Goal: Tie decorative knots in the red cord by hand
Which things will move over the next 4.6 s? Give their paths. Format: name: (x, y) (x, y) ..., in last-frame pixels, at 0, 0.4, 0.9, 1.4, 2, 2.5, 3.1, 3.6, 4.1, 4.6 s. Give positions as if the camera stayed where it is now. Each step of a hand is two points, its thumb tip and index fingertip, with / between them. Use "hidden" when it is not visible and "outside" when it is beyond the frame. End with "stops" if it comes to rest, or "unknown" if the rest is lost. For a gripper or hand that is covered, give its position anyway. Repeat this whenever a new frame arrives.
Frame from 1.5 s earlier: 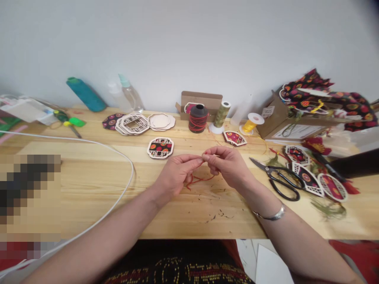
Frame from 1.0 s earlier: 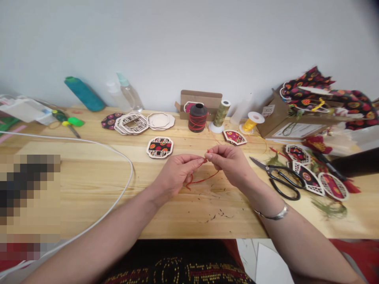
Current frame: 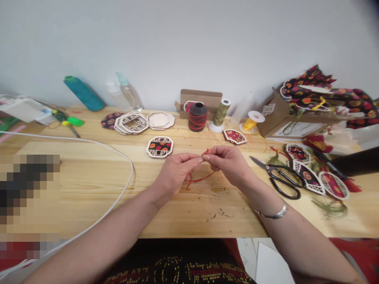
red cord: (202, 179) (201, 174) (209, 157) (209, 166) (208, 175) (206, 173) (207, 174) (200, 156) (199, 155) (201, 158)
left hand: (204, 158)/(205, 158) (204, 158)/(205, 160) (207, 166)/(207, 166) (208, 170)/(207, 171) (207, 165)/(207, 157) (204, 162)/(206, 162) (205, 163)/(207, 162) (198, 152)/(199, 154) (197, 151)/(197, 156) (201, 152)/(201, 154)
right hand: (202, 156)/(206, 158) (205, 154)/(207, 158) (211, 148)/(212, 154) (208, 148)/(213, 154) (204, 157)/(205, 161) (204, 157)/(206, 162) (204, 158)/(206, 162) (207, 157)/(207, 165) (197, 177)/(194, 182) (204, 152)/(205, 144)

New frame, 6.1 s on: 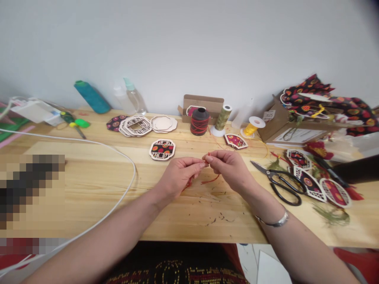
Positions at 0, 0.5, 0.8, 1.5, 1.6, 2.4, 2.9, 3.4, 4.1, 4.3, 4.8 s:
red cord: (207, 163) (205, 164) (205, 164) (210, 164) (210, 164) (208, 169) (207, 172) (207, 172) (201, 161) stops
left hand: (206, 163)/(208, 165) (206, 164)/(208, 167) (206, 162)/(207, 165) (209, 172)/(211, 175) (208, 172)/(211, 175) (208, 165)/(210, 165) (205, 163)/(208, 163) (206, 164)/(208, 164) (200, 157)/(201, 158) stops
right hand: (205, 157)/(205, 162) (204, 161)/(207, 164) (208, 157)/(209, 162) (209, 153)/(213, 158) (209, 153)/(213, 159) (205, 159)/(207, 163) (204, 159)/(207, 162) (203, 161)/(207, 164) (204, 166)/(205, 173) (200, 176)/(199, 179) (212, 153)/(210, 157)

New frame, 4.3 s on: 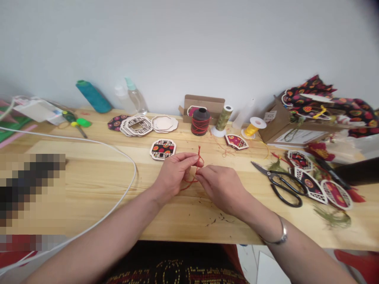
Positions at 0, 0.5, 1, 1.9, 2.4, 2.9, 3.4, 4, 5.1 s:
red cord: (202, 161) (204, 162) (201, 179) (205, 163) (204, 165) (209, 162) (211, 167) (212, 173) (210, 171)
left hand: (201, 158)/(200, 160) (203, 158)/(201, 158) (205, 161)/(205, 163) (206, 162)/(208, 163) (206, 162)/(208, 166) (207, 165)/(208, 169) (211, 174)/(212, 178) (208, 166)/(211, 162) (204, 161)/(205, 161)
right hand: (201, 176)/(200, 179) (212, 153)/(211, 157) (201, 159)/(204, 159) (204, 157)/(206, 161) (205, 160)/(207, 162) (213, 154)/(213, 157) (208, 154)/(213, 159) (207, 159)/(209, 164) (209, 158)/(208, 167)

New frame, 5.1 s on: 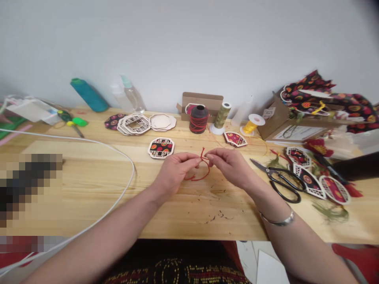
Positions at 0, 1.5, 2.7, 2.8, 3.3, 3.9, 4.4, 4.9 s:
red cord: (208, 169) (202, 159) (204, 162) (204, 162) (204, 161) (208, 165) (209, 171) (209, 173)
left hand: (202, 159)/(203, 159) (203, 159)/(204, 160) (205, 160)/(206, 161) (205, 161)/(206, 163) (202, 158)/(202, 162) (209, 174)/(209, 175) (205, 163)/(208, 160) (205, 162)/(207, 164)
right hand: (207, 156)/(206, 165) (199, 157)/(201, 157) (202, 158)/(204, 161) (203, 158)/(205, 161) (210, 153)/(210, 158) (206, 153)/(210, 161) (203, 156)/(206, 161) (202, 158)/(206, 161)

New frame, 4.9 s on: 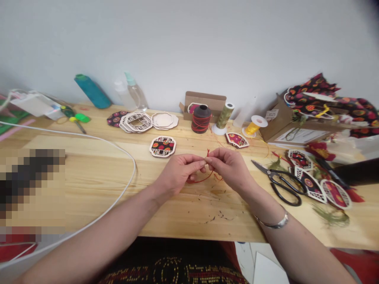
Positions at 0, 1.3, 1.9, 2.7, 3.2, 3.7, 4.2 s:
red cord: (211, 173) (202, 157) (205, 161) (205, 182) (209, 162) (205, 160) (205, 162)
left hand: (207, 162)/(209, 164) (201, 154)/(202, 157) (204, 156)/(203, 156) (209, 161)/(211, 159) (208, 161)/(211, 161) (207, 159)/(208, 161) (206, 159)/(205, 160)
right hand: (205, 158)/(208, 161) (203, 170)/(201, 173) (211, 151)/(210, 152) (207, 155)/(208, 160) (206, 155)/(208, 160) (204, 158)/(206, 161) (209, 155)/(210, 159)

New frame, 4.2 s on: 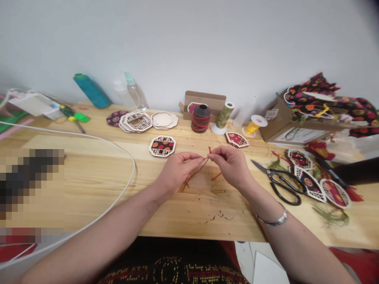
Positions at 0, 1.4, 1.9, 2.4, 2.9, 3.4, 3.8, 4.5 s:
red cord: (205, 162) (209, 172) (211, 175) (208, 166) (202, 158) (201, 157) (201, 181) (207, 161)
right hand: (209, 154)/(210, 159) (205, 156)/(208, 160) (204, 158)/(208, 162) (209, 154)/(208, 163) (201, 167)/(202, 168) (197, 184)/(199, 188) (203, 156)/(204, 156) (206, 155)/(209, 159)

